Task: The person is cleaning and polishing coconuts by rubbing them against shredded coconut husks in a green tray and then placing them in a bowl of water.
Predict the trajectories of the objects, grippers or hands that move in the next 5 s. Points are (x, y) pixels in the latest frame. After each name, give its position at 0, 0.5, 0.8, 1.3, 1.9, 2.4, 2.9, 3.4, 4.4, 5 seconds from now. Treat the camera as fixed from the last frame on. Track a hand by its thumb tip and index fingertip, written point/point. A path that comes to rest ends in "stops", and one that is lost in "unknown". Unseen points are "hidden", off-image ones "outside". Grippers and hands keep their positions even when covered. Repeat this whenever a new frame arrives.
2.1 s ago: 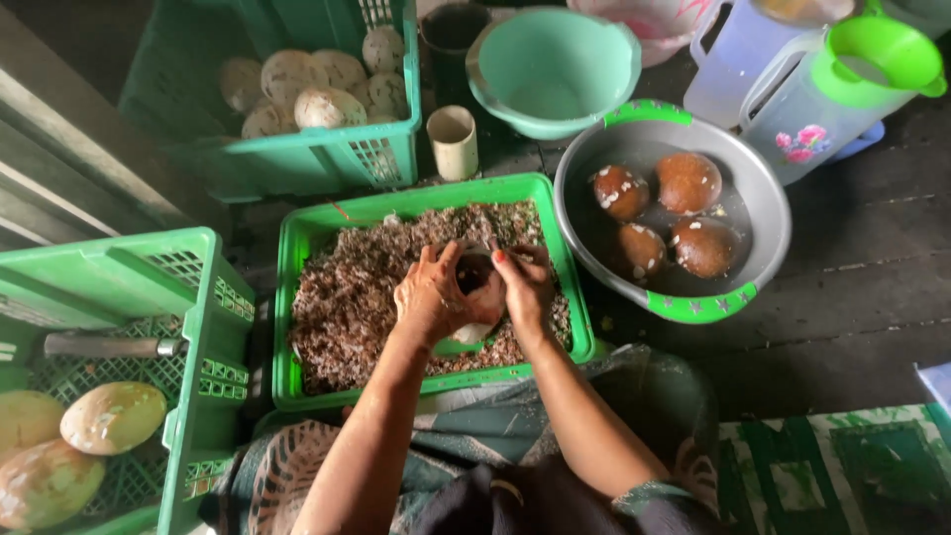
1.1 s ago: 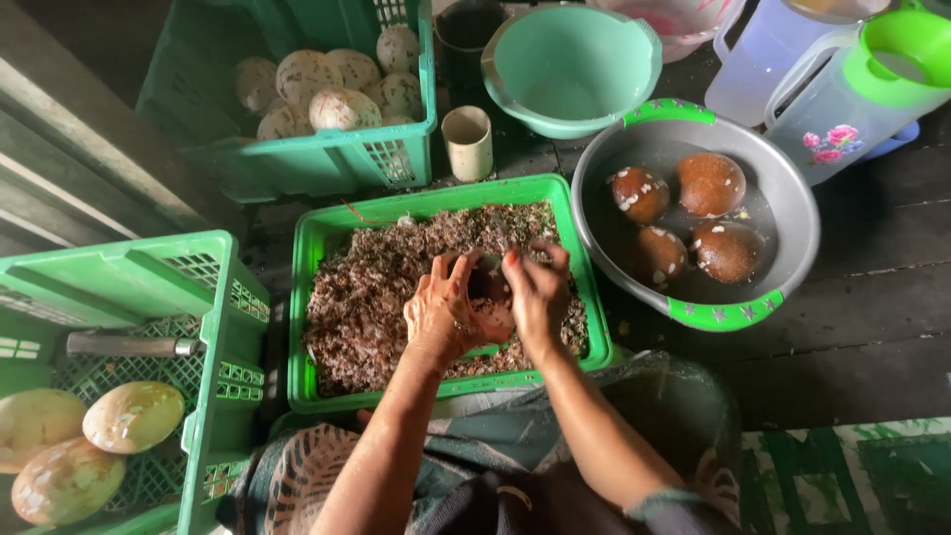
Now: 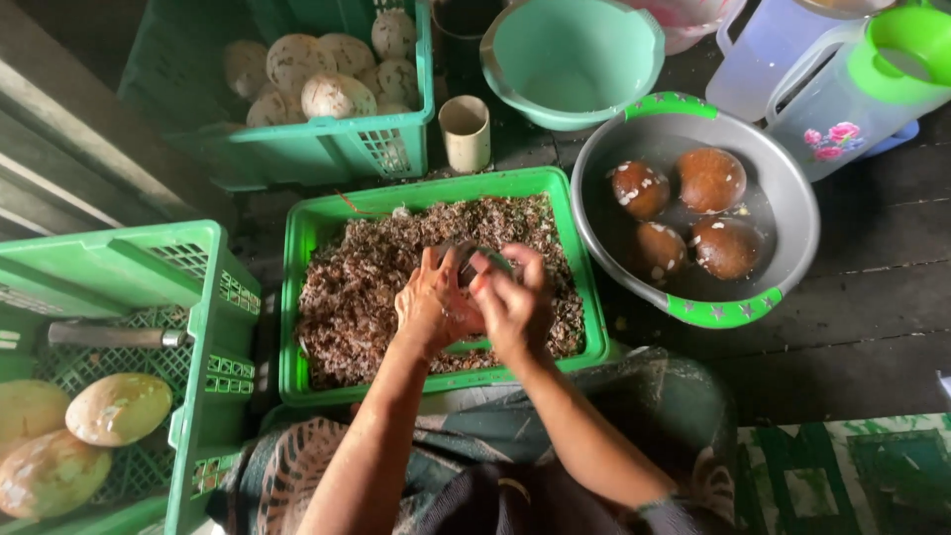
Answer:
partly scraped brown and white coconut: (471, 287) (491, 289) (469, 283) (485, 282) (483, 284) (473, 282) (487, 283) stops
dark metal scraper blade: (484, 260) (507, 255) (454, 265) (507, 231) (499, 247) (441, 268) (520, 240) (512, 243) stops
left hand: (473, 296)/(465, 250) (494, 341)/(485, 254) (480, 311)/(463, 239) (500, 316)/(470, 243) (511, 330)/(468, 242) (482, 307)/(459, 251) (502, 317)/(470, 238) (485, 325)/(477, 233) (505, 312)/(485, 246) (496, 305)/(489, 243)
right hand: (476, 277)/(473, 275) (511, 252)/(498, 254) (463, 291)/(460, 271) (504, 244)/(498, 237) (492, 252)/(492, 249) (475, 272)/(470, 263) (502, 243)/(499, 236) (511, 253)/(504, 245) (489, 256)/(484, 255) (489, 254)/(491, 244)

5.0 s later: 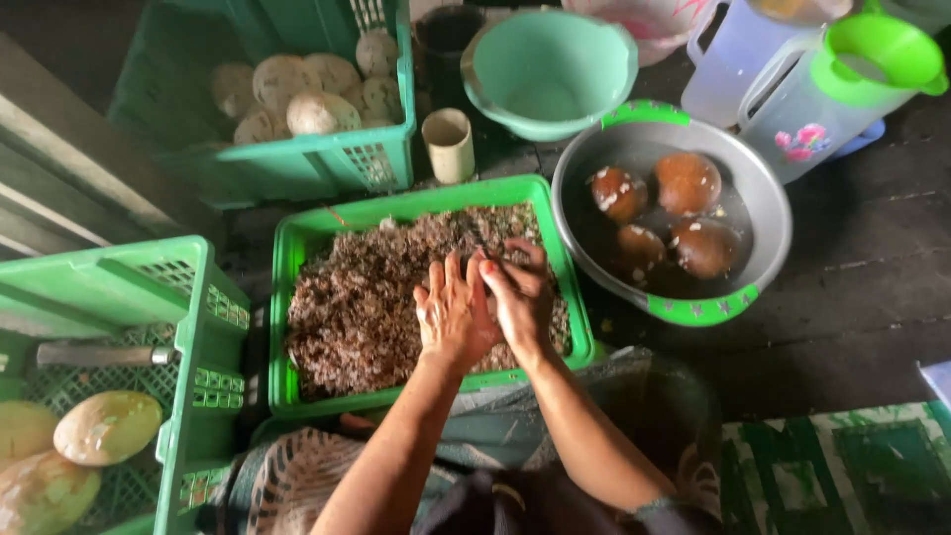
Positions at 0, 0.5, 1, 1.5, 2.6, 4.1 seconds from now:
dark metal scraper blade: (493, 250) (507, 244) (529, 252) (489, 259) (509, 240) (505, 249)
left hand: (486, 315)/(477, 254) (496, 333)/(476, 257) (502, 341)/(460, 251) (496, 318)/(465, 252) (506, 333)/(475, 253) (514, 335)/(475, 243)
right hand: (477, 265)/(479, 255) (505, 255)/(497, 261) (528, 248)/(515, 246) (478, 270)/(475, 266) (509, 250)/(502, 240) (494, 257)/(493, 246)

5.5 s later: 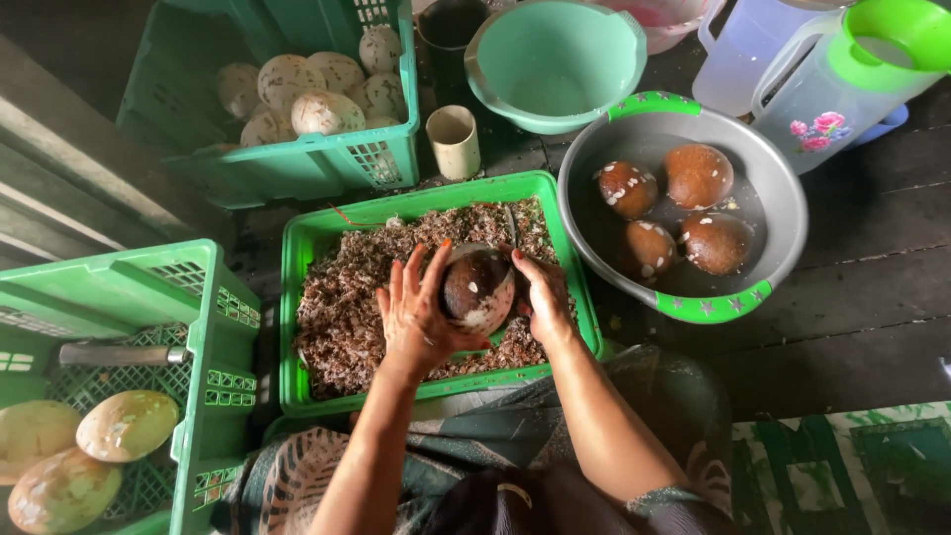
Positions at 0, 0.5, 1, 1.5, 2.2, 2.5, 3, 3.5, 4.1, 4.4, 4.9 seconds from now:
partly scraped brown and white coconut: (477, 288) (472, 298) (474, 302) (465, 304) (473, 301) (469, 300) (453, 312) (474, 307) stops
dark metal scraper blade: (513, 238) (501, 247) (494, 254) (452, 270) (489, 248) (487, 252) (428, 279) (484, 250) (484, 238) (486, 243) (461, 250)
left hand: (485, 348)/(446, 239) (493, 350)/(461, 257) (495, 338)/(471, 263) (490, 333)/(470, 282) (506, 340)/(459, 264) (501, 338)/(456, 262) (483, 321)/(457, 270) (493, 332)/(461, 268) (493, 343)/(463, 269) stops
right hand: (509, 242)/(502, 242) (500, 258)/(498, 272) (488, 259)/(483, 248) (465, 291)/(460, 273) (481, 248)/(503, 246) (476, 264)/(475, 262) (452, 295)/(446, 276) (481, 258)/(475, 262) (486, 254)/(483, 252) (484, 249)/(480, 247) (467, 266)/(468, 258)

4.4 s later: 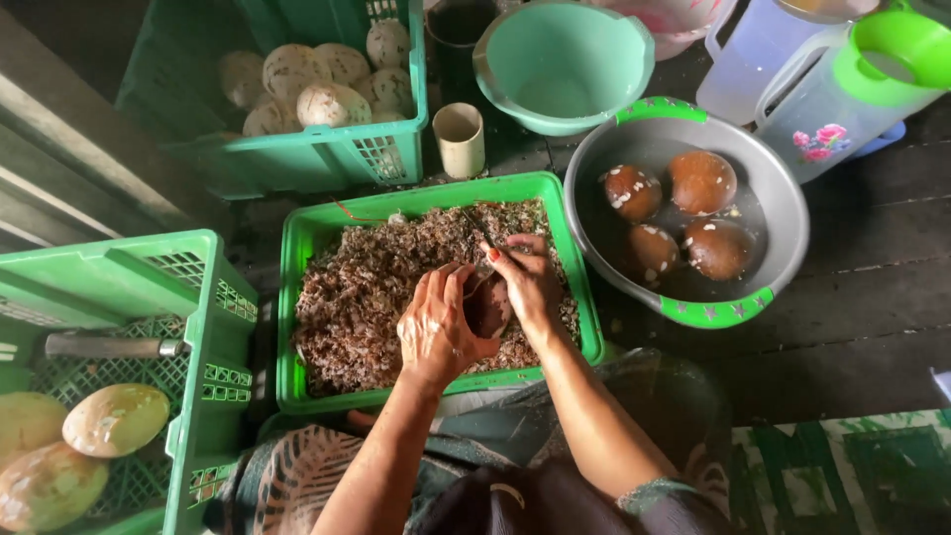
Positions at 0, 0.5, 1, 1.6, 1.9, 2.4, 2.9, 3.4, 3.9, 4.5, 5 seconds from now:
partly scraped brown and white coconut: (484, 306) (478, 309) (480, 309) (481, 299) (463, 308) (482, 301) (462, 305) (484, 302) (465, 301) (486, 297) (489, 304)
dark metal scraper blade: (490, 245) (465, 251) (464, 247) (499, 239) (472, 276) (460, 276) (448, 275) (508, 240) (439, 260) (511, 232) (499, 237)
left hand: (495, 341)/(469, 269) (491, 341)/(468, 271) (490, 341)/(470, 274) (502, 355)/(456, 253) (489, 319)/(470, 265) (512, 339)/(476, 264) (497, 317)/(470, 269) (519, 343)/(474, 271) (514, 331)/(471, 274) (512, 346)/(468, 260) (522, 333)/(483, 260)
right hand: (488, 251)/(484, 248) (471, 268)/(472, 260) (475, 264)/(474, 262) (503, 250)/(495, 245) (472, 293)/(466, 275) (505, 248)/(515, 259) (466, 291)/(465, 271) (508, 245)/(497, 243) (459, 283)/(459, 284) (516, 243)/(506, 242) (499, 254)/(495, 247)

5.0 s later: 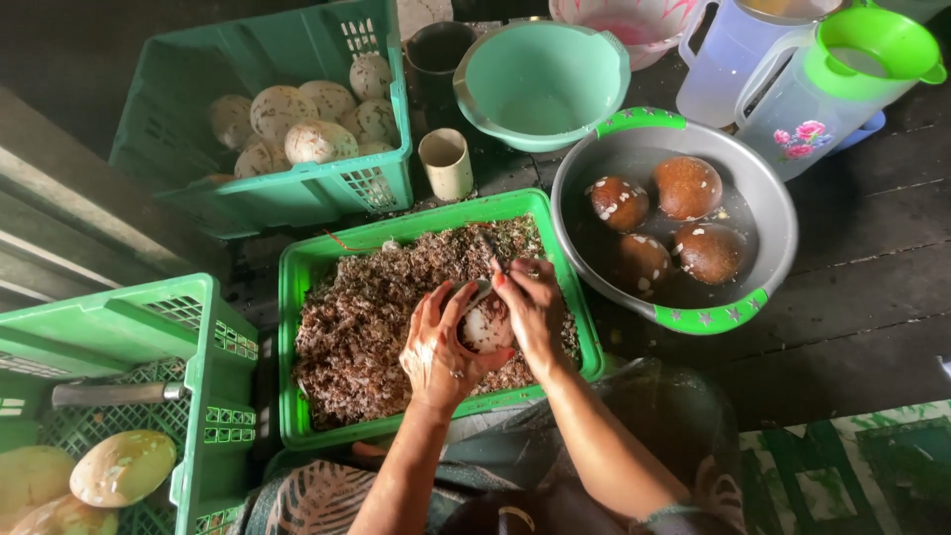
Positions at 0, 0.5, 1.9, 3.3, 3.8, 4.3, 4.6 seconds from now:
dark metal scraper blade: (490, 256) (492, 258) (502, 255) (455, 267) (494, 260) (483, 275) (503, 262)
left hand: (518, 351)/(474, 281) (514, 349)/(466, 290) (507, 346)/(472, 303) (512, 349)/(488, 300) (508, 353)/(483, 300) (494, 324)/(475, 281) (516, 331)/(483, 291)
right hand: (490, 273)/(487, 266) (493, 281)/(487, 268) (503, 267)/(494, 262) (465, 289)/(466, 285) (490, 266)/(490, 264) (484, 293)/(479, 286) (494, 268)/(488, 265)

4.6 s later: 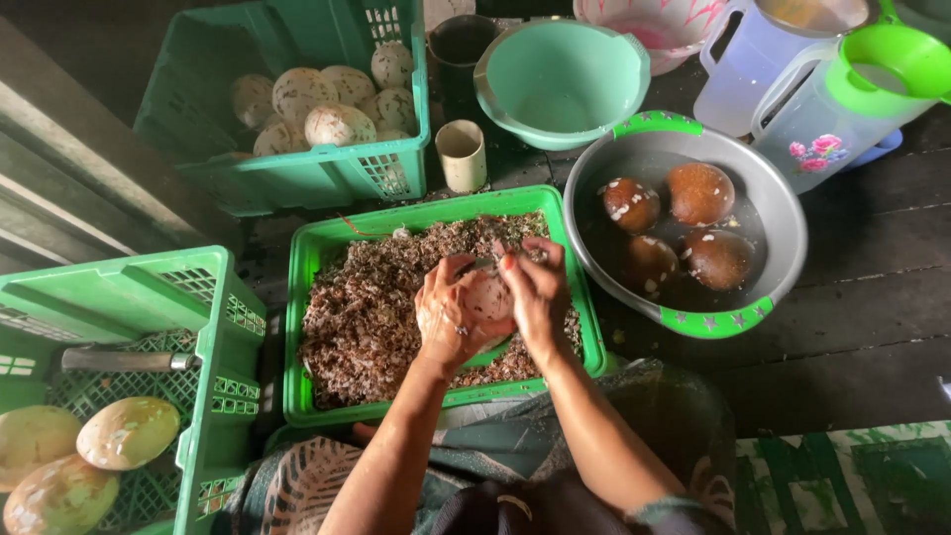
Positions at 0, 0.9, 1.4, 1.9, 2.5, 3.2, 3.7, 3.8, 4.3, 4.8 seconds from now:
partly scraped brown and white coconut: (484, 302) (491, 305) (482, 306) (492, 301) (470, 300) (473, 303) (471, 300) (469, 300) (465, 313) (466, 314)
dark metal scraper blade: (513, 254) (510, 256) (467, 259) (521, 239) (512, 249) (502, 258) (503, 252) (504, 251) (495, 263) (494, 259)
left hand: (521, 322)/(491, 282) (520, 338)/(494, 288) (515, 336)/(491, 283) (524, 332)/(488, 282) (475, 292)/(432, 261) (489, 361)/(456, 248) (511, 347)/(445, 250) (503, 344)/(446, 259) (478, 305)/(431, 260) (485, 322)/(436, 263)
right hand: (503, 259)/(497, 256) (504, 266)/(511, 264) (482, 279)/(481, 266) (522, 260)/(513, 251) (523, 271)/(517, 271) (508, 265)/(502, 280) (512, 260)/(507, 268) (513, 260)/(508, 271) (507, 273)/(503, 277) (508, 276)/(503, 290)

